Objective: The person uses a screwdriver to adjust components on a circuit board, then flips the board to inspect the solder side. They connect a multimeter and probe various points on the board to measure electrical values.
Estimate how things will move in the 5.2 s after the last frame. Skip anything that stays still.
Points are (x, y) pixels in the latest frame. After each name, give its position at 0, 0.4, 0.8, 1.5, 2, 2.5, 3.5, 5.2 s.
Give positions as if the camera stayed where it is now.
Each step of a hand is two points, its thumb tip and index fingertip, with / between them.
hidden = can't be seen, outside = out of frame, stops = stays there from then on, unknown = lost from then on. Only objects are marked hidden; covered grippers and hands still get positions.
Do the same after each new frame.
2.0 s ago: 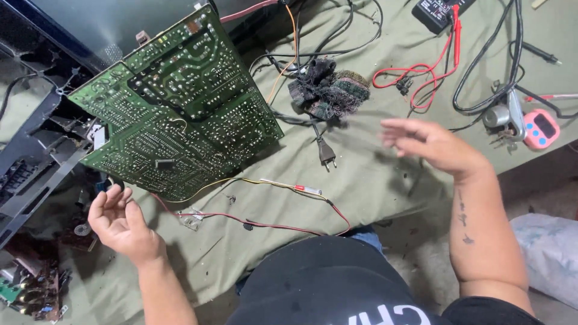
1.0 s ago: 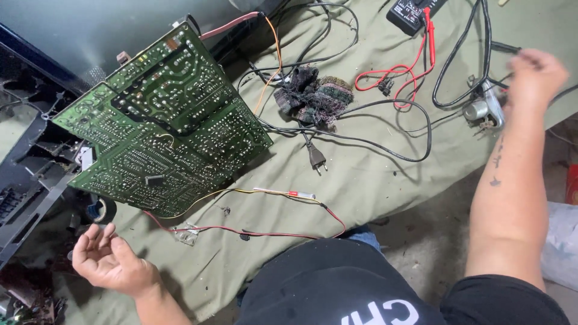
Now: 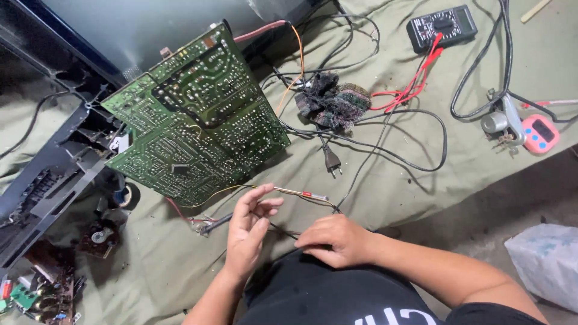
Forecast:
black digital multimeter: (442, 29) (442, 29) (439, 25) (432, 9) (401, 70) (403, 81) stops
black test probe: (217, 224) (230, 225) (233, 221) (208, 217) (171, 226) (169, 225) (173, 228) (180, 227)
red test probe: (430, 61) (430, 61) (430, 61) (430, 61) (430, 61) (430, 61) (425, 95) hidden
left hand: (264, 218)/(263, 189) (260, 245)/(267, 231) (270, 243)/(275, 230) (256, 233)/(258, 221) (215, 215)/(215, 208) (208, 219)/(208, 211) (210, 223)/(211, 216) (225, 225)/(227, 223)
right hand: (305, 249)/(297, 244) (452, 46)/(448, 40) (426, 24)/(463, 24) (404, 20)/(438, 9) (394, 100)/(398, 66) (427, 104)/(433, 93) (453, 120)/(455, 104) unknown

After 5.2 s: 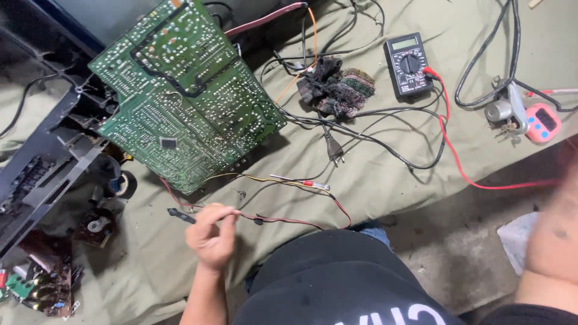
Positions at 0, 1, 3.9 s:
black digital multimeter: (408, 65) (403, 71) (389, 87)
black test probe: (182, 216) (201, 206) (113, 224)
left hand: (229, 213)/(231, 211) (247, 208)/(249, 203) (148, 239)/(130, 230)

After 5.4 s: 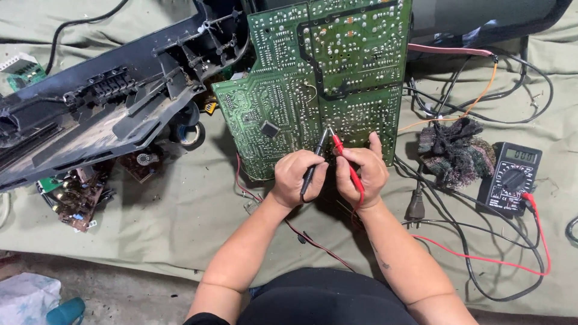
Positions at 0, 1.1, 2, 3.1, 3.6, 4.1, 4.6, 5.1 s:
black test probe: (315, 158) (316, 162) (314, 163) (315, 168) (315, 167) (314, 168) (315, 168) (327, 163)
red test probe: (345, 158) (349, 159) (357, 162) (355, 165) (355, 163) (355, 163) (356, 164) (360, 164)
left hand: (327, 163)/(323, 162) (324, 165)/(323, 162) (327, 165)/(324, 162) (326, 169)/(324, 170) (325, 169)/(324, 170) (324, 169)/(322, 170) (324, 168)/(323, 172) (338, 166)/(336, 166)
right hand: (339, 157)/(342, 154) (342, 156)/(346, 153) (350, 158)/(353, 157) (349, 162)/(350, 160) (349, 159)/(351, 158) (350, 159)/(351, 158) (350, 161)/(352, 160) (355, 160)/(356, 159)

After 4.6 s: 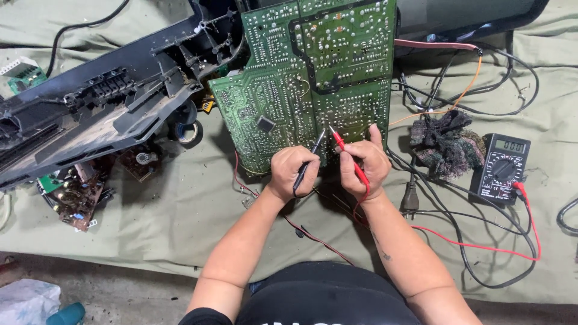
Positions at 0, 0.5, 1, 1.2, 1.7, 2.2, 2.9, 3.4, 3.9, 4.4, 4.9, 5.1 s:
black test probe: (309, 159) (320, 154) (321, 154) (321, 154) (322, 152) (325, 151) stops
red test probe: (348, 154) (352, 154) (355, 153) (356, 153) stops
left hand: (317, 159)/(317, 163) (331, 156)/(329, 157) (333, 156)/(330, 156) (332, 158)/(330, 157) (332, 158)/(331, 155) (334, 159)/(332, 152) (333, 158)/(331, 153) (334, 159)/(333, 155) stops
right hand: (342, 151)/(344, 150) (347, 151)/(348, 150) (350, 149)/(351, 148) (352, 148)/(353, 147) (352, 148)/(352, 147) (355, 146)/(356, 146) (354, 147)/(355, 146) (358, 147)/(357, 148) stops

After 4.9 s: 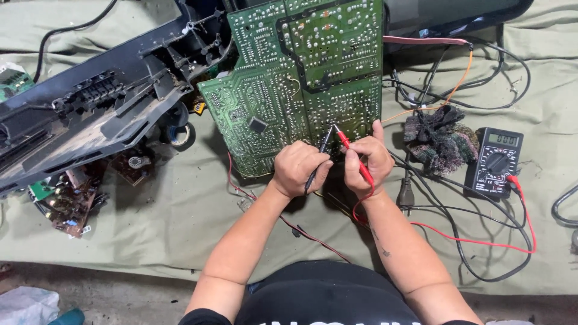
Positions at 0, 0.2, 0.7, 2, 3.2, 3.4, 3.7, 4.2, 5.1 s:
black test probe: (320, 156) (320, 156) (320, 157) (322, 161) (325, 161) (325, 161) (325, 160) (324, 160) (305, 186)
red test probe: (353, 153) (353, 154) (361, 153) (367, 157) (370, 157) (369, 157) (370, 155) (371, 155) (347, 180)
left hand: (329, 163)/(327, 160) (328, 163)/(327, 159) (328, 163)/(328, 159) (331, 170)/(328, 164) (333, 168)/(332, 164) (333, 168)/(332, 164) (333, 169)/(332, 164) (334, 167)/(332, 163) (308, 188)/(314, 186)
right hand: (350, 148)/(349, 150) (350, 149)/(350, 150) (357, 145)/(358, 146) (370, 145)/(364, 156) (378, 145)/(367, 157) (376, 146)/(366, 156) (378, 146)/(368, 156) (377, 145)/(368, 157) (335, 178)/(338, 174)

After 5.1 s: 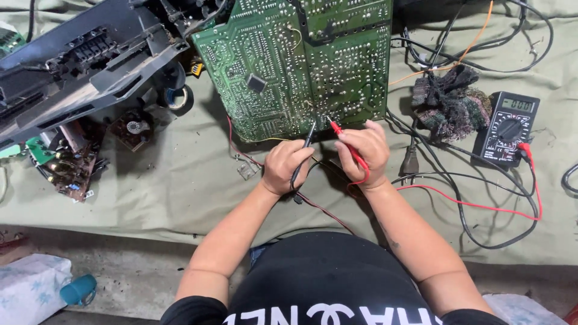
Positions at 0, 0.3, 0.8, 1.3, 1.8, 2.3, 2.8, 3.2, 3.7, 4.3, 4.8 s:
black test probe: (304, 150) (303, 149) (306, 147) (307, 147) (293, 148) (269, 143) stops
red test probe: (348, 144) (347, 144) (348, 143) (348, 145) (332, 150) (310, 142) stops
left hand: (307, 153)/(314, 150) (305, 150)/(314, 148) (313, 151)/(317, 145) (313, 152)/(318, 145) (301, 157)/(304, 147) (274, 148)/(279, 143) (270, 148)/(277, 141) (266, 150)/(277, 141) (261, 158)/(275, 142) stops
right hand: (335, 143)/(339, 138) (336, 142)/(338, 138) (340, 140)/(341, 138) (338, 139)/(340, 137) (322, 146)/(323, 144) (300, 138)/(302, 135) (297, 137)/(298, 132) (296, 137)/(297, 132) (299, 138)/(297, 135) stops

